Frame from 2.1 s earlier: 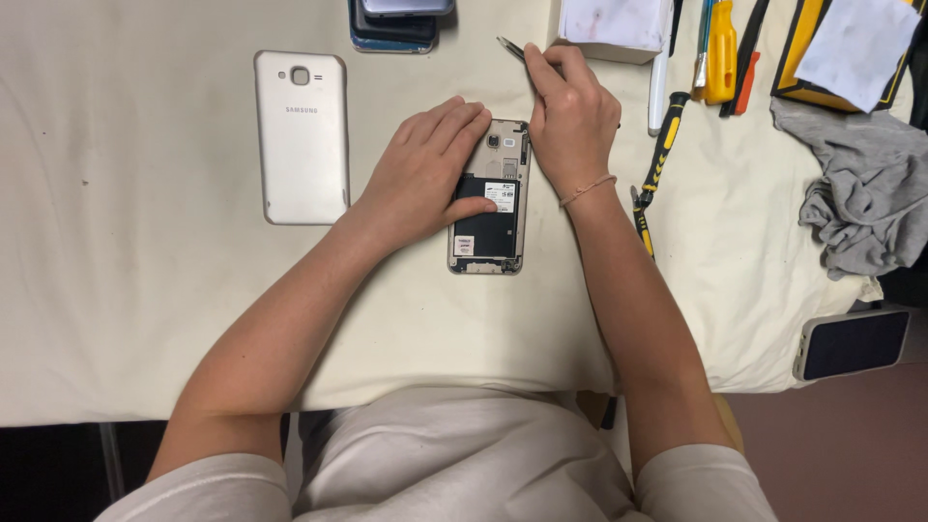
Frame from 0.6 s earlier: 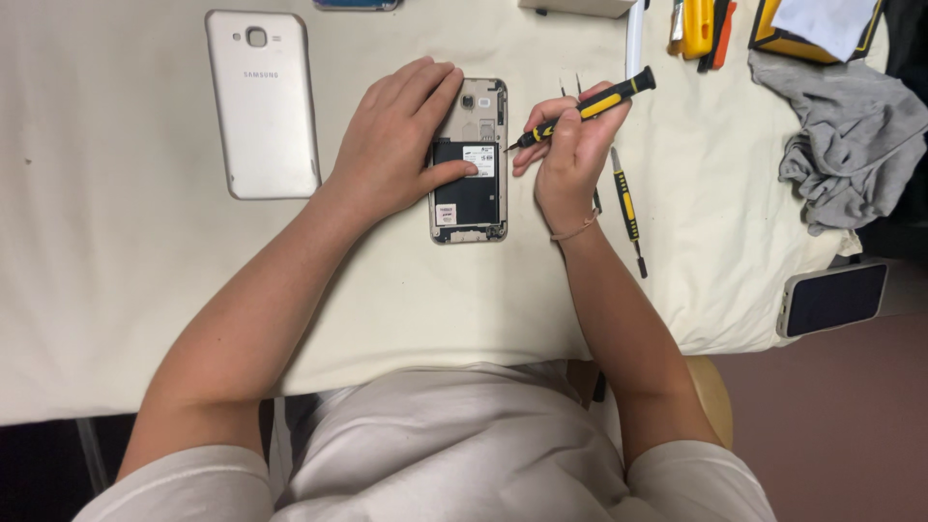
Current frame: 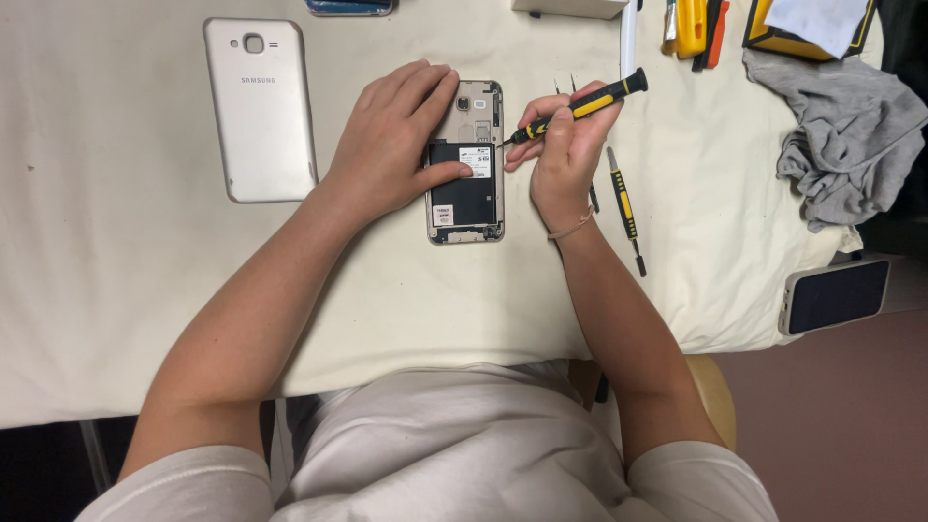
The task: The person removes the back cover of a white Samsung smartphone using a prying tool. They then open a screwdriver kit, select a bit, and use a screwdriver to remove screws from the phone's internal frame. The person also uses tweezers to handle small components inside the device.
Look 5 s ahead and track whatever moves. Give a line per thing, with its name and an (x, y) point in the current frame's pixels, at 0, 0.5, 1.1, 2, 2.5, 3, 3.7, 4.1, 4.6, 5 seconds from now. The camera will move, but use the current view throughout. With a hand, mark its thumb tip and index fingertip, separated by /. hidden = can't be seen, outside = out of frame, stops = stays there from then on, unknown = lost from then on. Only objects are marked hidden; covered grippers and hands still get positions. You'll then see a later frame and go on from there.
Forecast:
black and yellow precision screwdriver: (576, 109) (559, 104) (533, 111) (530, 119) (524, 120) (527, 121) (536, 108) (524, 116) (528, 113) (538, 112)
left hand: (467, 177)/(454, 76) (469, 176)/(455, 76) (544, 125)/(571, 96) (535, 133)/(541, 114) (546, 138)/(515, 122) (543, 138)/(516, 119) (534, 132)/(562, 103) (532, 136)/(557, 111) (527, 140)/(550, 106) (523, 133)/(550, 106)
right hand: (566, 103)/(573, 103) (531, 112)/(541, 104) (525, 133)/(528, 130) (503, 139)/(528, 119) (496, 136)/(516, 128) (506, 135)/(510, 122) (511, 132)/(521, 117) (508, 134)/(519, 117) (504, 137)/(508, 127) (510, 136)/(514, 121)

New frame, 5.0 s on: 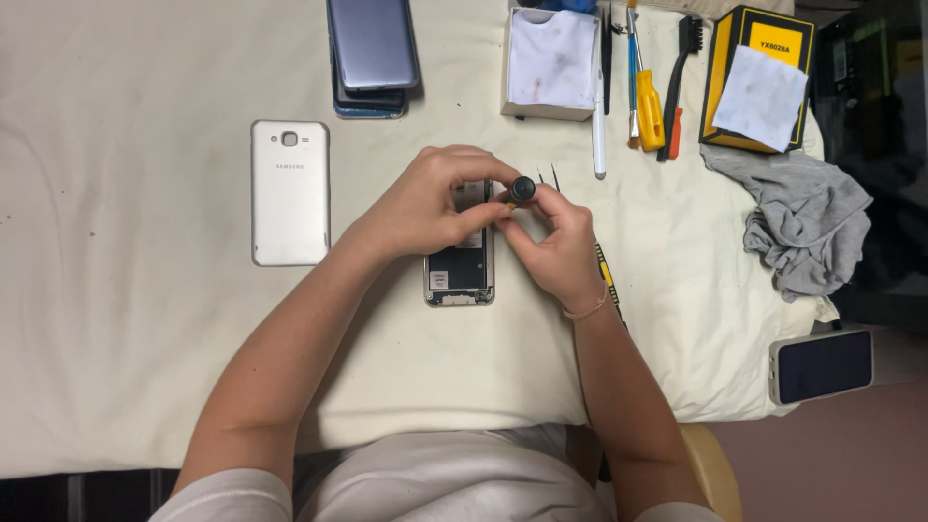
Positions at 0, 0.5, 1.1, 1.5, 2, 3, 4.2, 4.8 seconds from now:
left hand: (505, 211)/(526, 190) (511, 215)/(527, 191) (519, 220)/(532, 180) (523, 228)/(531, 188) (511, 201)/(526, 181) (516, 214)/(508, 194) (515, 209)/(513, 194) (514, 217)/(537, 173)

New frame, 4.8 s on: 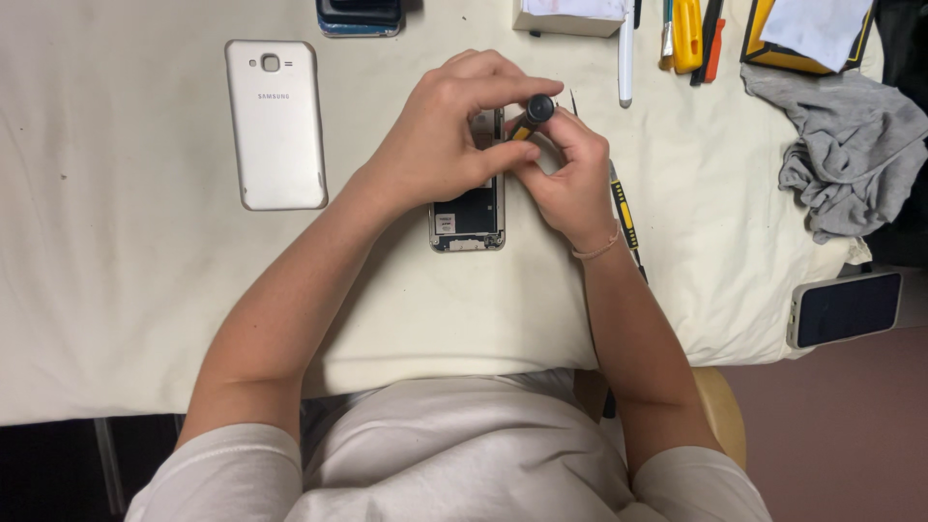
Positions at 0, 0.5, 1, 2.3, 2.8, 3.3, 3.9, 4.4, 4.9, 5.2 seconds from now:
black and yellow precision screwdriver: (529, 120) (532, 114) (536, 110) (530, 119) (536, 126) (529, 130) (527, 113) (521, 121) (441, 88) (405, 114)
black tweezers: (573, 104) (573, 104) (573, 104) (573, 104) (573, 104) (573, 104) (573, 104) (577, 150) (568, 165) (551, 170)
left hand: (532, 148)/(561, 93) (515, 130)/(556, 101) (522, 133)/(549, 98) (525, 142)/(539, 119) (534, 144)/(543, 122) (538, 147)/(523, 125) (529, 141)/(549, 97) (549, 149)/(501, 116) (475, 82)/(422, 92) (417, 103)/(386, 20)
right hand: (510, 142)/(513, 137) (516, 143)/(521, 119) (516, 139)/(518, 121) (514, 142)/(517, 124) (518, 147)/(513, 131) (516, 145)/(506, 130) (522, 140)/(524, 114) (576, 169)/(590, 164) (549, 165)/(546, 138) (535, 169)/(524, 157)

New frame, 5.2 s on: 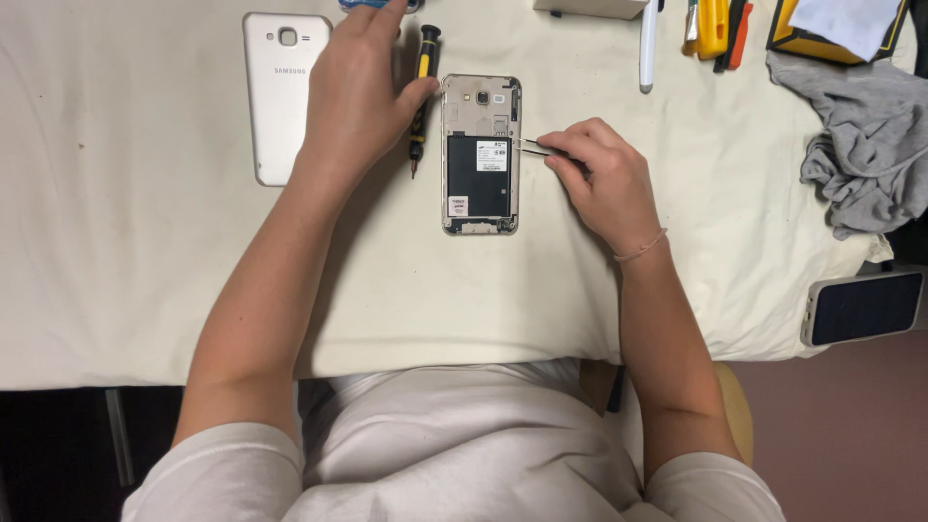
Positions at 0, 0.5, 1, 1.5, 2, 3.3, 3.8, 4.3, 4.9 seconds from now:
black and yellow precision screwdriver: (422, 96) (429, 73) (429, 73) (429, 73) (429, 73) (429, 73) (429, 73) (429, 73) (524, 128)
black tweezers: (568, 157) (570, 152) (570, 151) (571, 151) (571, 161) (540, 26) (536, 33) (595, 92) (586, 127)
left hand: (435, 85)/outside (454, 237)/(457, 90) (455, 238)/(458, 91) (454, 237)/(465, 95) (453, 237)/(466, 94) (453, 237)/(463, 97) (455, 237)/(465, 96) (446, 124)/(418, 66) (510, 174)/(511, 145)
right hand: (552, 155)/(541, 142) (550, 150)/(537, 145) (550, 145)/(539, 143) (553, 144)/(544, 145) (552, 151)/(545, 150) (526, 16)/(517, 13) (517, 20)/(514, 4) (579, 88)/(581, 58) (503, 159)/(500, 146)

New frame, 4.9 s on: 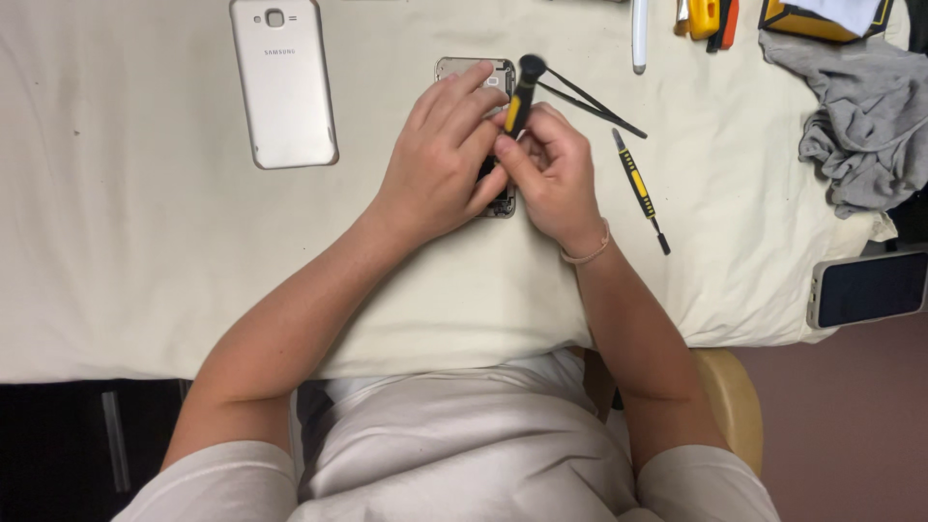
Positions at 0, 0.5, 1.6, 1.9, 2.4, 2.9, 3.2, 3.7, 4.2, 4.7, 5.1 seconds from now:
black and yellow precision screwdriver: (519, 104) (596, 114) (535, 76) (538, 77) (522, 96) (543, 93) (540, 94) (527, 101) (532, 84) (537, 77) (528, 75)
Samsung phone body with exposed internals: (481, 138) (478, 97) stops
left hand: (506, 150)/(506, 120) (499, 186)/(483, 68) (538, 85)/(555, 68) (549, 90)/(538, 70) (522, 114)/(563, 62) (540, 114)/(537, 79) (539, 106)/(531, 83) (543, 106)/(523, 96) (532, 111)/(560, 50) (523, 97)/(536, 71) (529, 99)/(534, 69)
right hand: (499, 136)/(496, 125) (583, 107)/(610, 101) (520, 109)/(518, 91) (506, 110)/(516, 91) (518, 116)/(517, 98) (518, 112)/(538, 94) (508, 119)/(521, 103) (514, 112)/(509, 110) (521, 111)/(526, 91) (516, 111)/(523, 83) (515, 110)/(523, 91)

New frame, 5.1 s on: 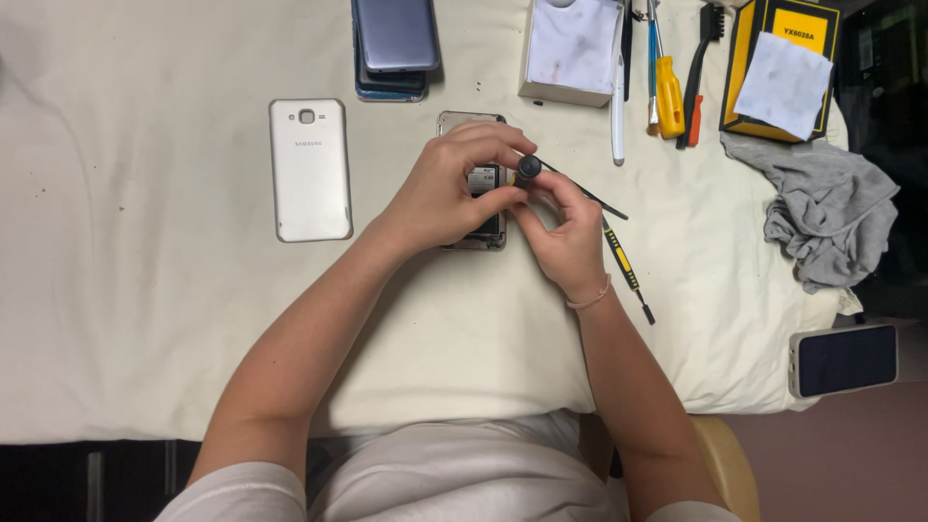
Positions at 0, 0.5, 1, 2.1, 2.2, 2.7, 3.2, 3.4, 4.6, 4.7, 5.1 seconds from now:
left hand: (522, 193)/(527, 171) (517, 190)/(545, 155) (525, 201)/(536, 172) (524, 202)/(535, 178) (527, 204)/(545, 175) (516, 198)/(539, 175) (524, 197)/(540, 171) (537, 209)/(540, 173) (536, 196)/(533, 176) (526, 188)/(547, 157) (523, 187)/(539, 156)

